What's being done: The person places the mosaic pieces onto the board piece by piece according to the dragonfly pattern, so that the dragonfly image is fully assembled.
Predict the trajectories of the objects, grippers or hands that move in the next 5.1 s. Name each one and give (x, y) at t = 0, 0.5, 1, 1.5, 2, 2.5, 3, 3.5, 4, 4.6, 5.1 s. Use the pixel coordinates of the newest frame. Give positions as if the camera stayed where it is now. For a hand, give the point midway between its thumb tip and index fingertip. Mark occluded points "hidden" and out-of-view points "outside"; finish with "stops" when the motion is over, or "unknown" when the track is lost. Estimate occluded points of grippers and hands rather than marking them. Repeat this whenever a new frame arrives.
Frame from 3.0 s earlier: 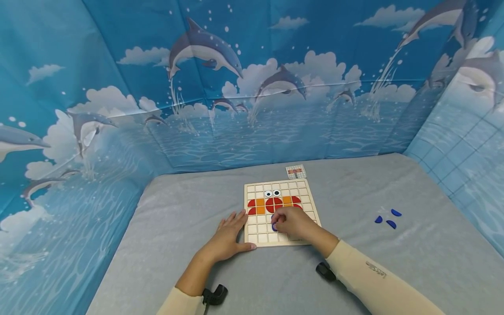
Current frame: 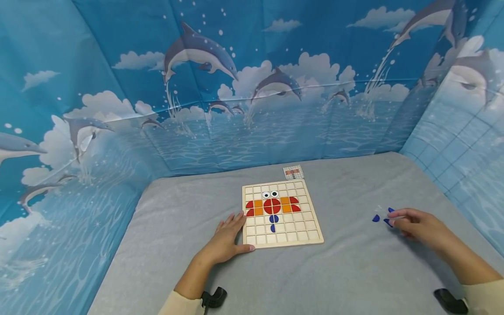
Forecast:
blue semicircle mosaic piece: (388, 222) (389, 222) (390, 223) (378, 219) (356, 219) (329, 217) (304, 218) (285, 223) (279, 225) stops
right hand: (396, 218) (395, 221) (397, 224) (385, 220) (360, 220) (334, 217) (310, 218) (293, 221) (288, 224) (287, 226) (287, 220)

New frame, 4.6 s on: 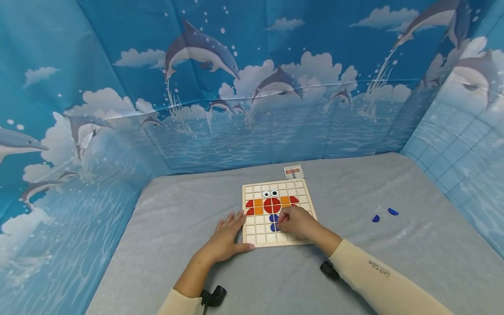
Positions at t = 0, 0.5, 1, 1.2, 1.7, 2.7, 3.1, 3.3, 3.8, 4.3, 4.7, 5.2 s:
blue semicircle mosaic piece: (376, 219) (376, 219) (376, 219) (376, 219) (376, 219) (376, 219) (376, 219) (376, 218) (377, 220) (366, 219) (348, 218) (322, 218)
right hand: (287, 226) (287, 219) (299, 206) (309, 201) (343, 191) (379, 211) (383, 217) (383, 219) (384, 222) (367, 219) (351, 218) (327, 218)

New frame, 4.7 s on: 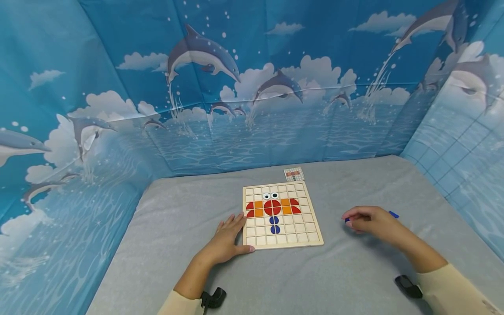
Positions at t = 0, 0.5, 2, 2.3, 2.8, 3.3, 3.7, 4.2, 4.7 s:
blue semicircle mosaic piece: (347, 220) (321, 220) (274, 236) stops
right hand: (351, 220) (327, 220) (282, 234) (282, 235) (281, 237) (281, 238) (284, 230) (299, 213) (324, 198)

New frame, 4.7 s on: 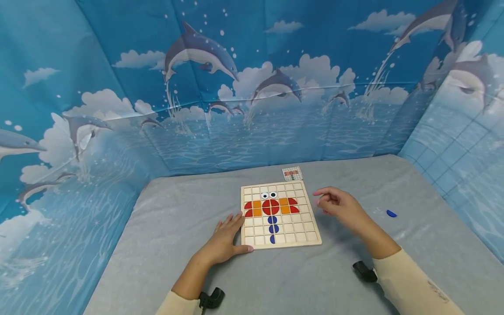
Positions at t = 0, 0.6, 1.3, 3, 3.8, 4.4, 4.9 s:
blue semicircle mosaic piece: (391, 214) (391, 214) (391, 214) hidden (360, 202) (341, 205) (321, 210)
right hand: (323, 198) (365, 186) (392, 196) unknown

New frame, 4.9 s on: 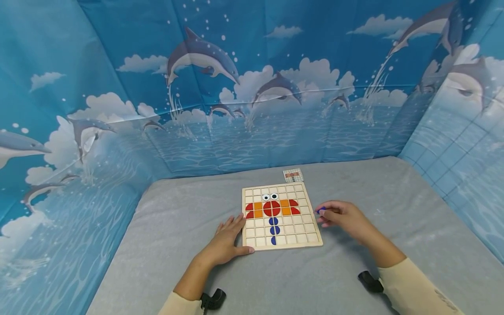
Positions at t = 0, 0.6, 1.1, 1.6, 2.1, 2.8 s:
blue semicircle mosaic piece: (321, 211) (297, 221) (285, 232) (280, 238) stops
right hand: (325, 210) (301, 222) (293, 233) (289, 237) stops

